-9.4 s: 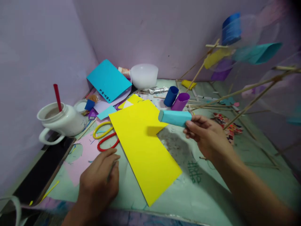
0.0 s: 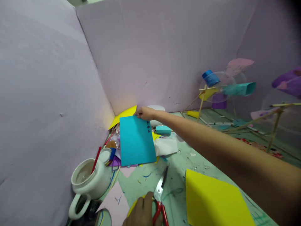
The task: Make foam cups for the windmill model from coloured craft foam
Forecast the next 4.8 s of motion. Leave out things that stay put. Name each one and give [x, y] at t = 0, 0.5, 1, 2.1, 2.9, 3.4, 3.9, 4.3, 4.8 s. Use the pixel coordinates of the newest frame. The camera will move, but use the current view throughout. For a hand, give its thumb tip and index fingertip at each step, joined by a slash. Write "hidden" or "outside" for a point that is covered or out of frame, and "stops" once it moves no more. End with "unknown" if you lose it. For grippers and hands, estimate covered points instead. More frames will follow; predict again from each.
red and yellow scissors: hidden hidden [150, 189] [142, 186] stops
small yellow foam piece: [214, 201] [214, 201] [214, 201] [217, 210] [229, 215] outside outside outside [223, 176]
right hand: [139, 117]/[133, 119] [144, 118]/[138, 119] [234, 187]/[223, 177] [238, 222]/[212, 184] [230, 178]/[221, 171] [227, 198]/[215, 187] [236, 206]/[217, 188] [227, 183]/[222, 172] [230, 173]/[227, 173]

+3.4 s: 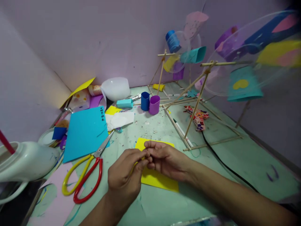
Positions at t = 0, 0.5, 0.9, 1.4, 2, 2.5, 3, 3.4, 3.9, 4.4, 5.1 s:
small yellow foam piece: [158, 176] [158, 176] [158, 176] [151, 137] [159, 165] [157, 164] [158, 165] [155, 160] [154, 158] [152, 154] [149, 155]
left hand: [143, 159]/[149, 157] [130, 154]/[133, 163] [125, 151]/[120, 165] [139, 171]/[135, 157] [148, 199]/[158, 192] [150, 187]/[153, 191] [151, 186]/[152, 190] [149, 180]/[151, 187] [145, 170]/[145, 169] [144, 167]/[141, 161] [144, 176]/[147, 171]
right hand: [147, 153]/[146, 147] [146, 157]/[141, 148] [161, 141]/[161, 134] [162, 134]/[162, 134] [184, 205]/[176, 165] [176, 188]/[169, 182] [183, 199]/[177, 181] [175, 174]/[172, 178] [173, 168]/[168, 165] [161, 179]/[150, 173] [156, 171]/[151, 169]

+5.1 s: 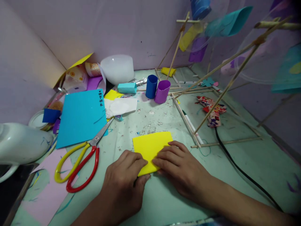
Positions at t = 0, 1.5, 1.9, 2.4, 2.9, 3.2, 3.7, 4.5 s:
small yellow foam piece: [151, 149] [148, 147] [148, 151] [149, 150] [151, 155] [153, 146] [154, 154] [168, 168]
left hand: [144, 171]/[148, 166] [134, 135]/[137, 136] [137, 142]/[135, 153] [132, 158]/[140, 145] [133, 158]/[146, 150] [130, 151]/[127, 133] [139, 154]/[129, 137] [144, 165]/[146, 167]
right hand: [159, 169]/[153, 165] [156, 141]/[153, 144] [157, 144]/[153, 146] [160, 146]/[155, 147] [163, 146]/[156, 140] [199, 116]/[178, 115] [175, 160]/[162, 139] [177, 167]/[177, 161]

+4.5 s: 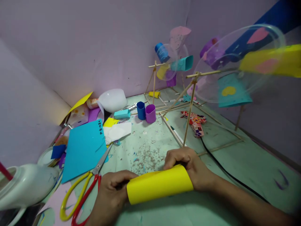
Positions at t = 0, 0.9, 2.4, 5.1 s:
small yellow foam piece: [160, 185] [152, 178] [166, 188] [156, 167]
left hand: [140, 185]/[143, 186] [135, 181]/[135, 177] [140, 198]/[156, 179] unknown
right hand: [167, 182]/[166, 177] [174, 167]/[161, 165] [171, 189]/[163, 181] [151, 197]/[141, 169]

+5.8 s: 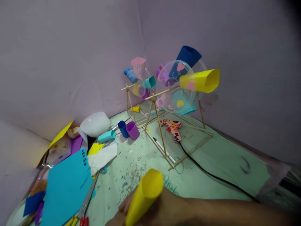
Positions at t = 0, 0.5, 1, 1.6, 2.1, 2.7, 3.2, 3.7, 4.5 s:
small yellow foam piece: [145, 196] [142, 199] [150, 219] [154, 223] [154, 223] [129, 201] [140, 202] [124, 187] [128, 192]
right hand: outside/[123, 210] [152, 180]/[141, 179] [154, 220]/[139, 215] outside/[148, 219] outside/[147, 220] [151, 166]/[137, 168] outside/[126, 182] [146, 170]/[145, 159] [132, 208]/[124, 217]

